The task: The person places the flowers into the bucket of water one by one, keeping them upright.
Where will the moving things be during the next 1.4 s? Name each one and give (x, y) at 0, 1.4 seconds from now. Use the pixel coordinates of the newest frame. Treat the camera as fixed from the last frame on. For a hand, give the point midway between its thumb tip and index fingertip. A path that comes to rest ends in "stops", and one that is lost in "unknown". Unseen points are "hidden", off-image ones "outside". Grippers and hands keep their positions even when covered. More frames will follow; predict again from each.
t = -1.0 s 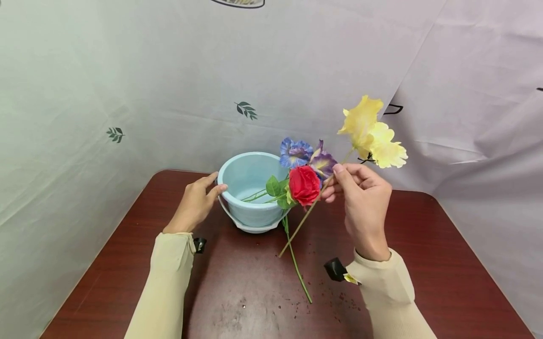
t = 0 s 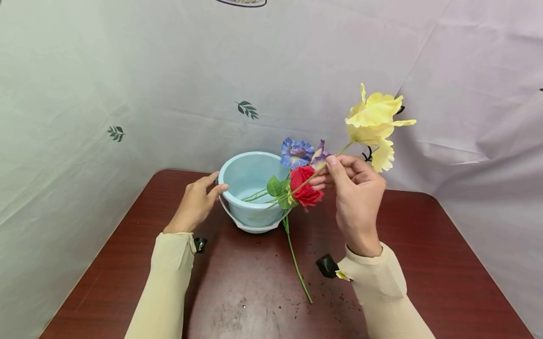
yellow iris flower: (373, 126) (352, 134)
right hand: (325, 162) (299, 164)

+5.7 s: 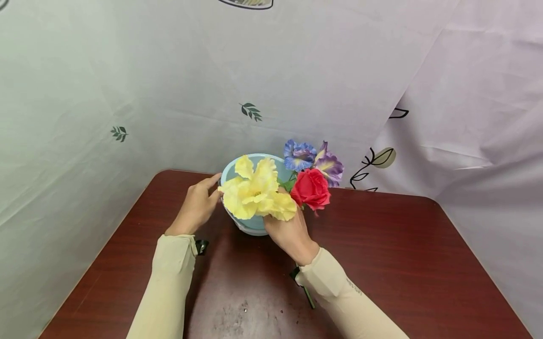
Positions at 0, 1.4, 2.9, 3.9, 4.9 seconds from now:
white tulip with green stem: (298, 266) (298, 266) (299, 240) (302, 240) (312, 237)
right hand: (259, 202) (298, 226) (289, 241) (288, 240) (301, 236)

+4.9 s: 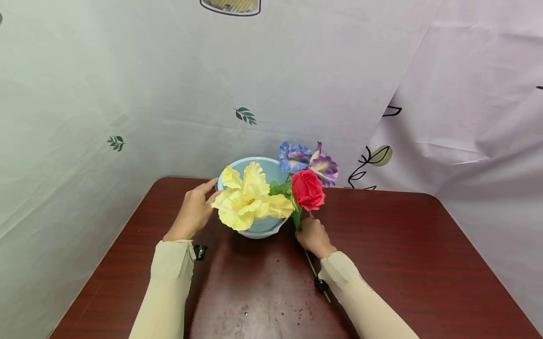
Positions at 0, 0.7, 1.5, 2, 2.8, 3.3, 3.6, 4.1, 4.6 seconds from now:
white tulip with green stem: (302, 237) (311, 230) (327, 213) (338, 203) (351, 182) (353, 167) (351, 158) (352, 139) (349, 118)
right hand: (299, 237) (310, 229) (324, 214) (336, 202) (348, 177) (348, 161) (346, 155) (345, 141) (344, 121)

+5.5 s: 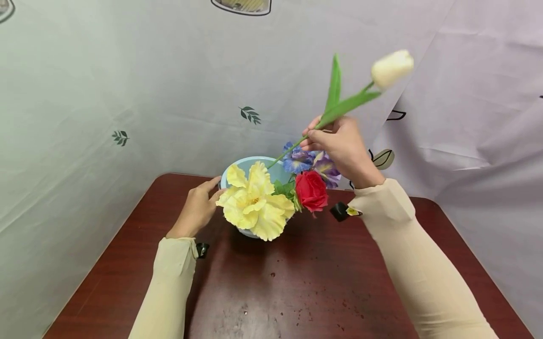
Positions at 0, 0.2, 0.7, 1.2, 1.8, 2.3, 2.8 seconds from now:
white tulip with green stem: (317, 130) (306, 138) (288, 158) (282, 163) (277, 169) (276, 172) (280, 186)
right hand: (303, 130) (293, 141) (279, 160) (274, 168) (271, 176) (274, 177) (283, 167)

